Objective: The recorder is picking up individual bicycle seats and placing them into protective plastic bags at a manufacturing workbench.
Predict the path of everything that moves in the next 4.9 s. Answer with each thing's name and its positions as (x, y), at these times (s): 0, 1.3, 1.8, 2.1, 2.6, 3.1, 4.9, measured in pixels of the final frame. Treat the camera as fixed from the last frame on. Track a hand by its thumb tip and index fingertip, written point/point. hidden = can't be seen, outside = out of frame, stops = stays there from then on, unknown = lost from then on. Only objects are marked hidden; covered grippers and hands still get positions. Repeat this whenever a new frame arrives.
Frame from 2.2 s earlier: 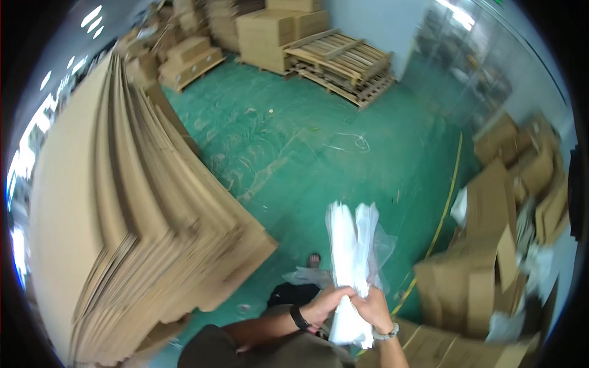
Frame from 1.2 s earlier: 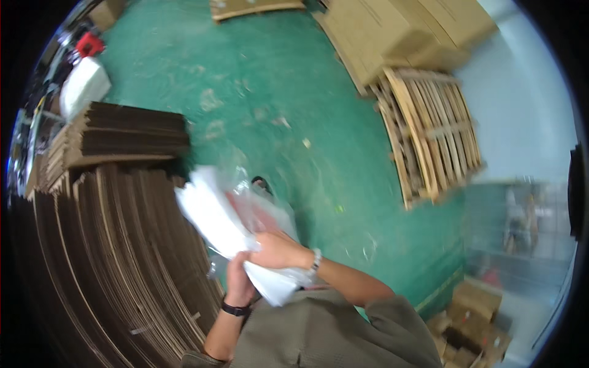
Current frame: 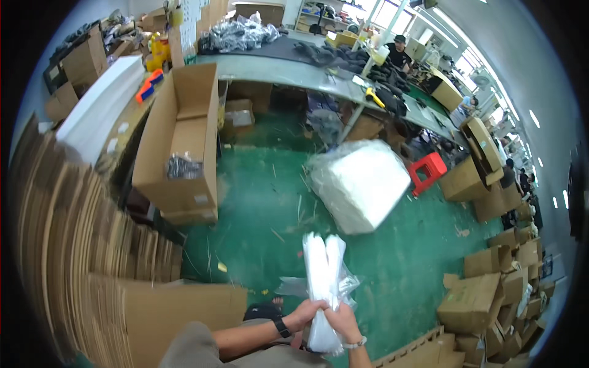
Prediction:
stack of clear plastic bags with red print: (324, 285) (291, 58) (295, 67) (297, 62) (296, 67) (296, 69) (357, 35)
left hand: (326, 305)/(330, 307) (302, 78)/(304, 79) (294, 96)/(287, 95) (294, 71)/(291, 69) (279, 75)/(266, 73) (281, 81)/(276, 84) (343, 33)/(345, 36)
right hand: (325, 310)/(326, 304) (305, 75)/(305, 74) (304, 84)/(301, 80) (303, 82)/(303, 79) (314, 89)/(323, 94) (314, 90)/(317, 95) (367, 60)/(372, 57)

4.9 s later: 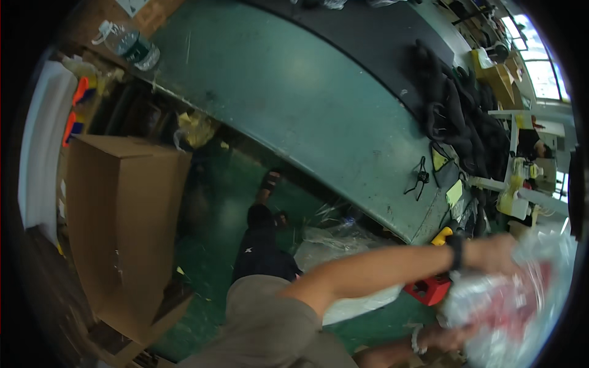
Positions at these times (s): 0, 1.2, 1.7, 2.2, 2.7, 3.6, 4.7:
stack of clear plastic bags with red print: (506, 299) (524, 317) (365, 203) (386, 151) (352, 139) (355, 134) (355, 134)
black metal seat clamp: (421, 178) (421, 178) (421, 178) (421, 178) (421, 178) (421, 178) (432, 222)
black bicycle seat: hidden hidden hidden (463, 115) (463, 115) (466, 121) (419, 189)
left hand: (507, 270)/(505, 262) (518, 316)/(520, 321) (346, 232)/(348, 234) (351, 133)/(351, 120) (344, 107)/(353, 88) (464, 124)/(450, 119) (410, 192)/(396, 178)
right hand: (457, 311)/(466, 318) (458, 304)/(462, 302) (368, 248)/(372, 244) (339, 174)/(338, 170) (404, 202)/(420, 207) (457, 197)/(464, 198) (427, 225)/(443, 220)

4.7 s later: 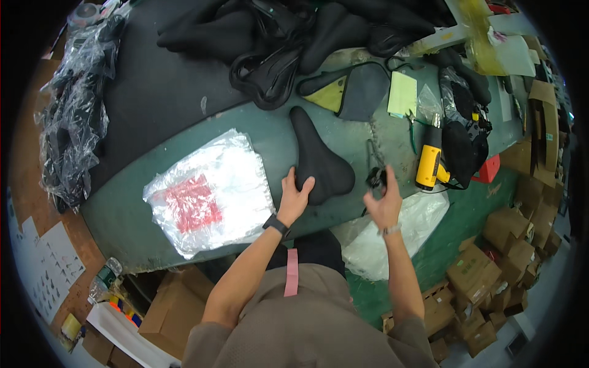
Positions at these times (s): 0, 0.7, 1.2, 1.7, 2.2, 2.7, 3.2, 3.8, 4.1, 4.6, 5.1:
black metal seat clamp: (375, 177) (332, 184) (381, 153) (388, 150) (395, 147) stops
black bicycle seat: (320, 164) (324, 160) (322, 160) (320, 171) (293, 189) (269, 194) (270, 194) (234, 149) (146, 177) (98, 174) (98, 174)
black bicycle seat: (267, 76) (267, 76) (267, 76) (267, 76) (267, 76) (267, 76) (267, 76) (267, 76) (259, 69) (296, 124) (326, 153)
single clear plastic bag: hidden hidden hidden (214, 196) (218, 195) (213, 192) (208, 193) (243, 151) (147, 172) (98, 176) (98, 176)
left hand: (312, 178)/(294, 167) (316, 175)/(300, 166) (299, 179)/(283, 171) (250, 197)/(249, 198) (250, 191)/(253, 194) (241, 191)/(239, 194) (229, 189)/(234, 188) (250, 243)/(257, 235) (143, 197)/(155, 185) (264, 194)/(251, 193) (314, 178)/(290, 150)
right hand: (367, 191)/(386, 165) (338, 211)/(339, 182) (373, 168)/(384, 135) (340, 146)/(330, 133) (317, 231)/(323, 198) (299, 228)/(297, 197) (298, 229)/(298, 197) (255, 213)/(265, 181) (262, 107)/(250, 87) (307, 121)/(294, 120) (335, 169)/(317, 171)

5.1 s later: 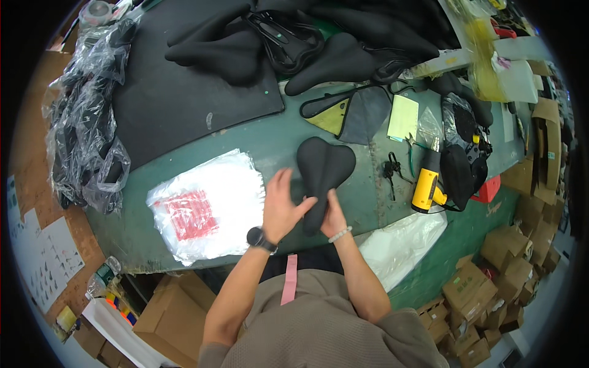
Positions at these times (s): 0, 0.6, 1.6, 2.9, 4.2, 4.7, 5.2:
black bicycle seat: (322, 173) (318, 179) (407, 125) stops
black bicycle seat: (336, 63) (336, 63) (319, 102) (257, 210) (104, 202) stops
black bicycle seat: (224, 57) (224, 57) (224, 57) (224, 57) (221, 51) (320, 152) (323, 152)
single clear plastic bag: hidden hidden hidden (204, 208) (107, 202) stops
left hand: (308, 199)/(287, 171) (309, 147)/(295, 144) (307, 153)/(289, 134) (216, 208)/(225, 210) (221, 228)/(207, 224) (254, 220)/(253, 220) (244, 215)/(247, 215)
right hand: (329, 189)/(312, 190) (314, 205)/(314, 197) (374, 156)/(380, 151) (281, 241)/(280, 213) (196, 65)/(195, 41) (361, 161)/(342, 163) (321, 187)/(333, 170)

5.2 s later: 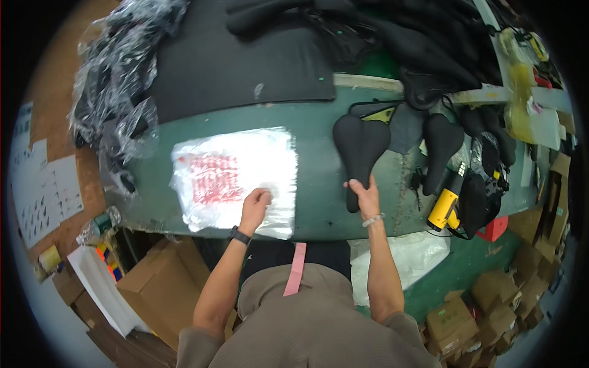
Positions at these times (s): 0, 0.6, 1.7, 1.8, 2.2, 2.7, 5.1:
black bicycle seat: (360, 150) (282, 193) (121, 136) (121, 136) (121, 136) (121, 136) hidden
black bicycle seat: (350, 39) (350, 39) (343, 30) (343, 32) (349, 121) (340, 155) (185, 194)
single clear plastic bag: (235, 179) (223, 179) (121, 138) (121, 138) (121, 138) (121, 138) hidden
single clear plastic bag: hidden hidden hidden hidden (233, 182) (234, 180) (185, 192)
left hand: (268, 194)/(271, 195) (242, 182)/(248, 184) (178, 179)/(181, 171) (236, 191)/(236, 185) (276, 199)/(265, 196) (259, 196)/(259, 192) (193, 216)/(202, 214)
right hand: (351, 183)/(364, 171) (300, 231)/(309, 196) (328, 50)/(344, 34) (336, 40)/(350, 27) (351, 138)/(360, 123) (341, 186)/(344, 173) (211, 234)/(215, 216)

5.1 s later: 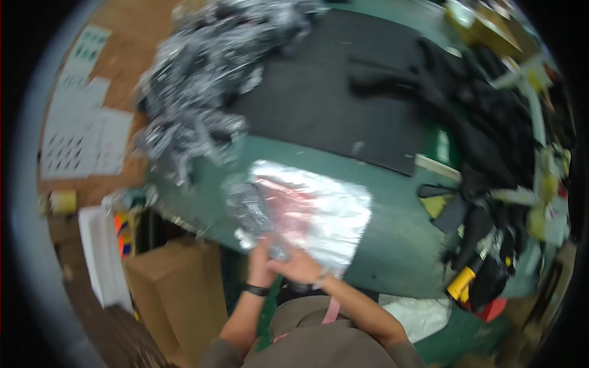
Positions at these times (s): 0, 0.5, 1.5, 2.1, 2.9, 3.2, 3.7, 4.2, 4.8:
black bicycle seat: (253, 212) (195, 178) (195, 178) (195, 178) (195, 178) (195, 178) (195, 178) hidden hidden
black bicycle seat: (382, 81) (382, 81) (394, 197) (393, 213) (372, 234) (342, 245) (362, 209) (202, 177) (202, 177)
black bicycle seat: (426, 92) (426, 92) (426, 92) (426, 92) (426, 92) (426, 92) (426, 92) (426, 92) (406, 189)
single clear plastic bag: (253, 210) (199, 177) (199, 177) (199, 177) (199, 177) (199, 177) (199, 177) hidden hidden
single clear plastic bag: hidden (313, 214) (313, 214) (302, 217) (299, 215) (290, 210) (367, 224) (199, 177) (199, 177)
left hand: (260, 237)/(269, 238) (341, 112)/(315, 106) (391, 234)/(402, 213) (339, 241)/(334, 240) (335, 236)/(335, 237) (314, 222)/(319, 222) (336, 296)/(338, 289) (272, 181)/(279, 177) (373, 209)/(383, 177)
right hand: (282, 262)/(285, 245) (387, 217)/(400, 208) (385, 242)/(391, 224) (385, 249)/(390, 235) (358, 279)/(383, 259) (349, 280)/(361, 259) (364, 251)/(359, 244) (393, 185)/(391, 182) (418, 211)/(412, 197)

